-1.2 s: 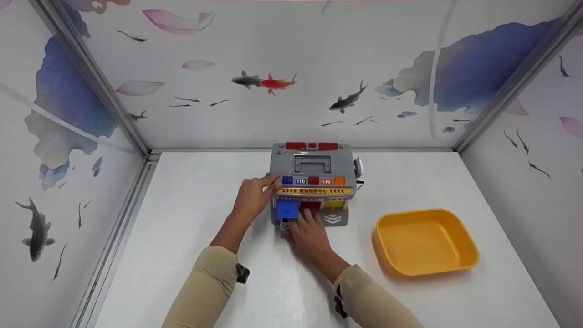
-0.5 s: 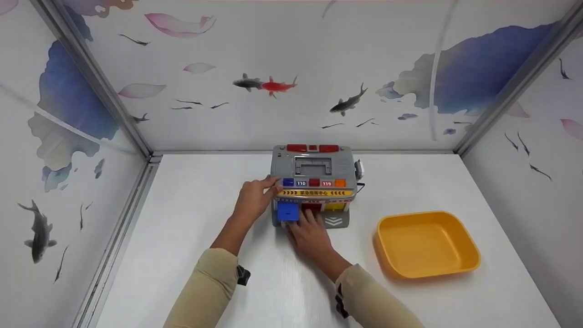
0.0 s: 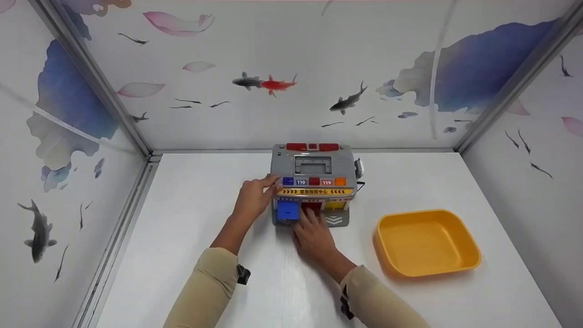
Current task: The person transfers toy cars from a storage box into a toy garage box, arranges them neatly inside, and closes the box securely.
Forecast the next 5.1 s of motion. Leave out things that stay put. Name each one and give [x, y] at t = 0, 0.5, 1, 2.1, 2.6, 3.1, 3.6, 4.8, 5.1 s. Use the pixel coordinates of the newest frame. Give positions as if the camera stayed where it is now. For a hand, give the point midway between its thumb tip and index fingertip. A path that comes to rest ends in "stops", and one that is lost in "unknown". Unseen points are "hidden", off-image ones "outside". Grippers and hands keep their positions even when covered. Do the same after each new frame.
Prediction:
right hand: [296, 226] [297, 231] [298, 230] [302, 227] [307, 224] [296, 210] [296, 206] stops

